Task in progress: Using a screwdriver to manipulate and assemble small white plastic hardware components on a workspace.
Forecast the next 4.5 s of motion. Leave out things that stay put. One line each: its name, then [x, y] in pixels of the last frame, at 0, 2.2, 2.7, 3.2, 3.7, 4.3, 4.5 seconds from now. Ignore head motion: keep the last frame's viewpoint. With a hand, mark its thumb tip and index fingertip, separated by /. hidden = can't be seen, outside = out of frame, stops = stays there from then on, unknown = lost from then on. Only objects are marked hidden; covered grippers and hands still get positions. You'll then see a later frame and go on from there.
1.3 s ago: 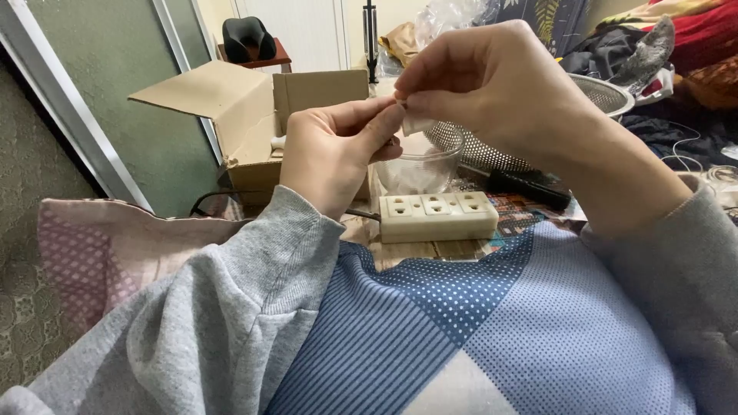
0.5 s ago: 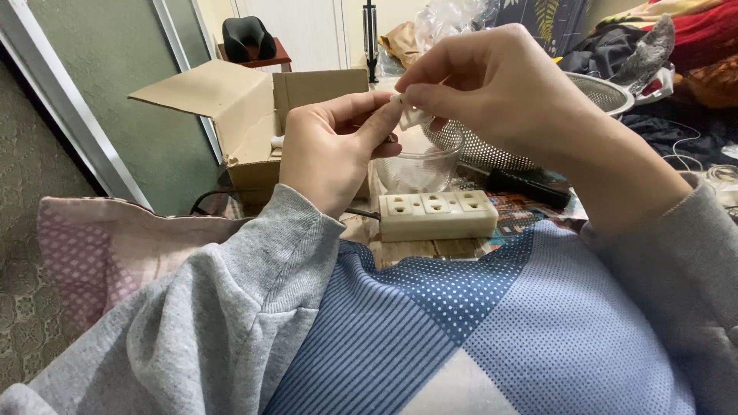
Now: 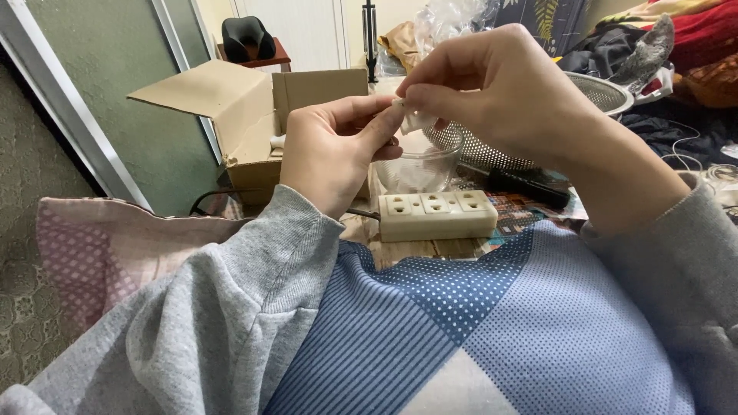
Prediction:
left hand: [407, 109]/[404, 101] [409, 113]/[407, 104] [420, 119]/[409, 107] [414, 115]/[413, 100] [413, 115]/[414, 106] [402, 102]/[395, 88] [402, 105]/[392, 77]
right hand: [404, 96]/[402, 102] [427, 45]/[413, 29] [412, 109]/[402, 106] [408, 115]/[411, 105] [405, 119]/[414, 107] [425, 94]/[424, 84] [429, 95]/[429, 84]

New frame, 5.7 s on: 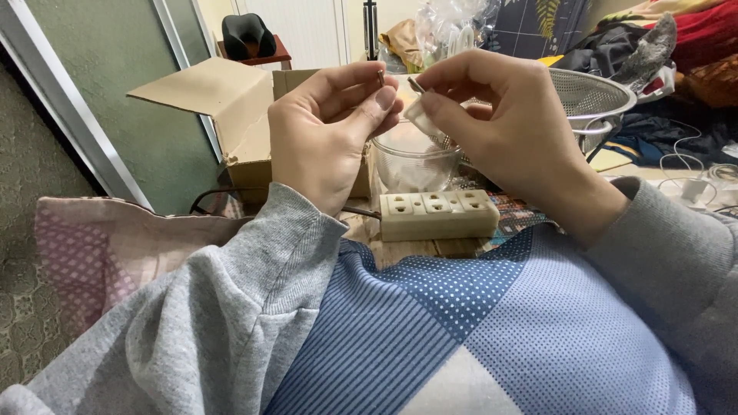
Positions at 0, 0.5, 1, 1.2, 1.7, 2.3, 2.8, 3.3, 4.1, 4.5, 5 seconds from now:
white plastic plug shell half: [421, 118] [423, 114] [424, 114] [422, 118] [419, 121] [414, 131] [416, 130] [420, 127] [419, 128] [423, 125] [425, 125]
metal plug pin: [381, 78] [377, 82] [388, 86] [391, 88] [392, 89] [393, 94] [393, 94] [393, 91] [391, 92] hidden hidden
left hand: [394, 92]/[385, 70] [393, 95]/[383, 63] [406, 100]/[395, 74] [411, 102]/[399, 77] [409, 98]/[402, 78] [405, 103]/[412, 78] [406, 106]/[416, 79] [413, 100]/[410, 77] [414, 101]/[409, 72] [416, 100]/[415, 83] [407, 97]/[414, 81]
right hand: [423, 101]/[417, 86] [422, 100]/[422, 85] [423, 94]/[423, 77] [420, 98]/[420, 81] [416, 102]/[417, 81] [410, 110]/[407, 96] [413, 102]/[405, 101] [415, 100]/[410, 92] [417, 98]/[417, 82] [420, 96]/[422, 92] [424, 97]/[424, 94]

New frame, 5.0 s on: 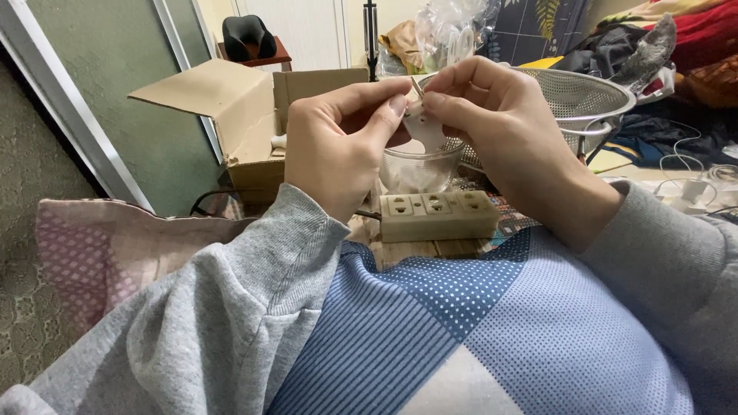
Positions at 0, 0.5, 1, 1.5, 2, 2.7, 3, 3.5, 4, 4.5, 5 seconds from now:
white plastic plug shell half: [424, 127] [423, 129] [418, 135] [436, 134] [431, 130] [429, 137] [429, 133] [426, 136] [380, 109] [387, 113] [389, 112]
metal plug pin: [416, 88] [412, 92] [419, 96] [443, 94] [437, 86] [433, 92] [435, 89] [428, 91] [362, 72] [369, 77] [371, 76]
metal plug pin: hidden hidden [395, 98] [421, 91] [413, 92] [410, 100] [409, 99] [406, 98] [346, 85] [353, 89] [354, 89]
left hand: [407, 98]/[414, 82] [411, 110]/[409, 107] [413, 105]/[400, 85] [437, 98]/[432, 87] [439, 98]/[428, 87] [436, 109]/[435, 95] [438, 102]/[433, 97] [433, 102]/[433, 118] [376, 85]/[372, 95] [380, 86]/[377, 100] [382, 86]/[381, 100]
right hand: [424, 98]/[423, 96] [421, 104]/[422, 99] [419, 112]/[426, 111] [442, 113]/[448, 110] [434, 110]/[442, 110] [432, 117]/[440, 116] [435, 114]/[443, 106] [431, 114]/[438, 109] [414, 112]/[424, 144] [374, 166]/[446, 194] [397, 136]/[434, 173]

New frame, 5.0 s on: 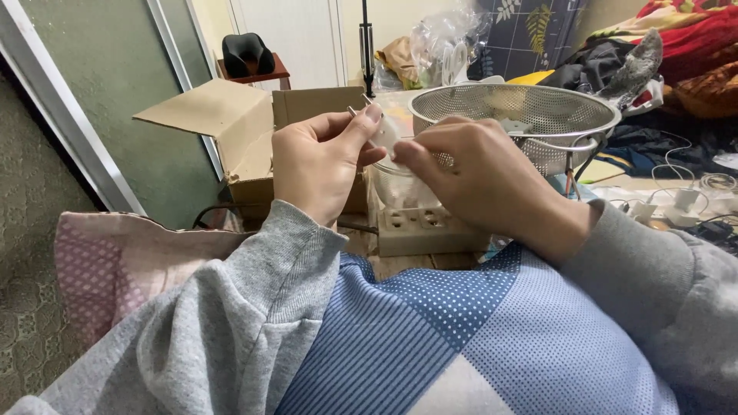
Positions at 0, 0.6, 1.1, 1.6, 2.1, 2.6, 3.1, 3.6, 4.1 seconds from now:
white plastic plug shell half: [385, 133] [386, 130] [391, 130] [390, 131] [386, 127] [385, 126] [394, 111] [408, 120] [361, 104]
white plastic plug cover half: hidden [447, 111] [424, 101] [413, 118] [407, 120] [406, 122] [409, 120] [415, 118] [366, 102]
metal plug pin: [368, 99] [365, 97] [367, 98] hidden hidden hidden hidden [396, 85] [349, 69]
metal plug pin: [352, 111] [350, 110] [354, 112] [370, 104] [368, 103] [372, 103] [376, 103] [381, 102] [334, 85]
left hand: [379, 108]/[378, 120] [377, 106]/[374, 115] [383, 109]/[382, 117] [382, 107]/[386, 115] [379, 104]/[386, 114] [381, 102]/[393, 114] [380, 94]/[395, 107] [409, 111]/[410, 105] [371, 101]/[364, 82]
right hand: [394, 154]/[429, 189] [445, 115]/[435, 68] [430, 113]/[438, 92] [415, 135]/[422, 106] [407, 135]/[411, 112] [409, 138]/[414, 109] [411, 133]/[415, 106] [418, 129]/[424, 108] [454, 96]/[440, 93]

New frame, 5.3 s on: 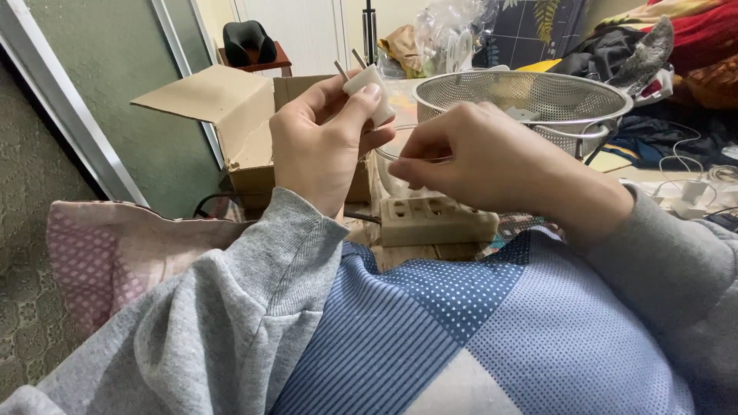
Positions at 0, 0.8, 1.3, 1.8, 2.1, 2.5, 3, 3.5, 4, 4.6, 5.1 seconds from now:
white plastic plug shell half: [368, 98] [368, 98] [368, 97] [368, 98] [368, 99] [370, 97] [402, 102] [405, 104] [405, 103] [409, 111] [425, 113]
white plastic plug cover half: [371, 96] [372, 95] [372, 95] [372, 96] [372, 97] [374, 95] [405, 100] [409, 102] [408, 102] [411, 111] [427, 113]
metal plug pin: [359, 59] [359, 58] [359, 58] [359, 58] [358, 59] [369, 58] [389, 65] [409, 72] [417, 76] [427, 82] hidden
left hand: [372, 86]/[371, 76] [372, 86]/[371, 77] [372, 86]/[370, 77] [374, 85]/[372, 78] [372, 87]/[371, 77] [376, 89]/[359, 73] [414, 110]/[394, 83] [422, 114]/[404, 86] [414, 111]/[401, 85] [394, 104]/[410, 86] [417, 103]/[420, 85]
right hand: [392, 173]/[418, 187] [389, 188]/[432, 195] [383, 194]/[423, 200] [393, 190]/[404, 195] [394, 163]/[400, 166] [406, 135]/[406, 130] [422, 99]/[426, 86] [418, 103]/[423, 94] [417, 105]/[417, 96] [429, 93]/[423, 69] [430, 90]/[424, 77]

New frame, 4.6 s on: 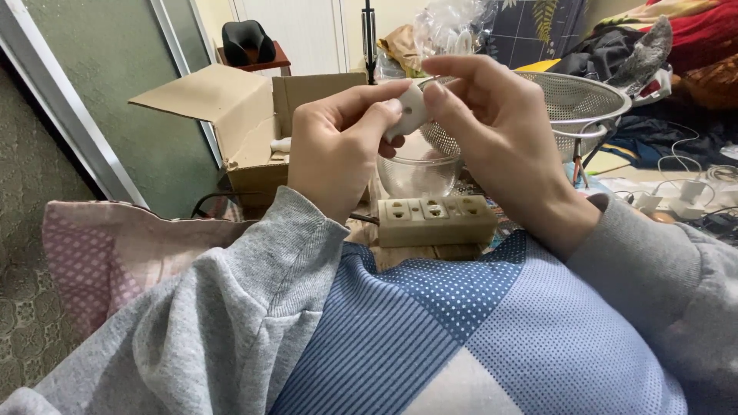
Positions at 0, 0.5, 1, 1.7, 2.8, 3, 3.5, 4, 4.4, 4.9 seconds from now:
white plastic plug shell half: [408, 111] [424, 112] [377, 93] [372, 91] [382, 87] [392, 87] [408, 94] [417, 106] [415, 104] [420, 102]
white plastic plug cover half: [411, 111] [426, 112] [381, 91] [375, 89] [385, 86] [396, 85] [412, 93] [422, 105] stops
metal plug pin: [427, 81] hidden hidden hidden [394, 59] [405, 58] [421, 65] hidden hidden hidden
tiny metal screw: hidden hidden hidden hidden [431, 91] [443, 89] [428, 99] [426, 113] stops
left hand: [393, 103]/[410, 85] [416, 103]/[419, 84] [389, 97]/[378, 98] [373, 91]/[378, 105] [383, 86]/[389, 107] [394, 86]/[400, 107] [410, 95]/[416, 115] [432, 125]/[430, 121] [427, 124]/[428, 121] [426, 123]/[431, 111]
right hand: [428, 92]/[422, 69] [430, 89]/[423, 76] [421, 95]/[420, 136] [374, 166]/[424, 203] [438, 99]/[434, 91] [448, 88]/[459, 91] [427, 115]/[430, 99] [431, 116]/[435, 111] [427, 120]/[427, 110] [429, 123]/[436, 118]

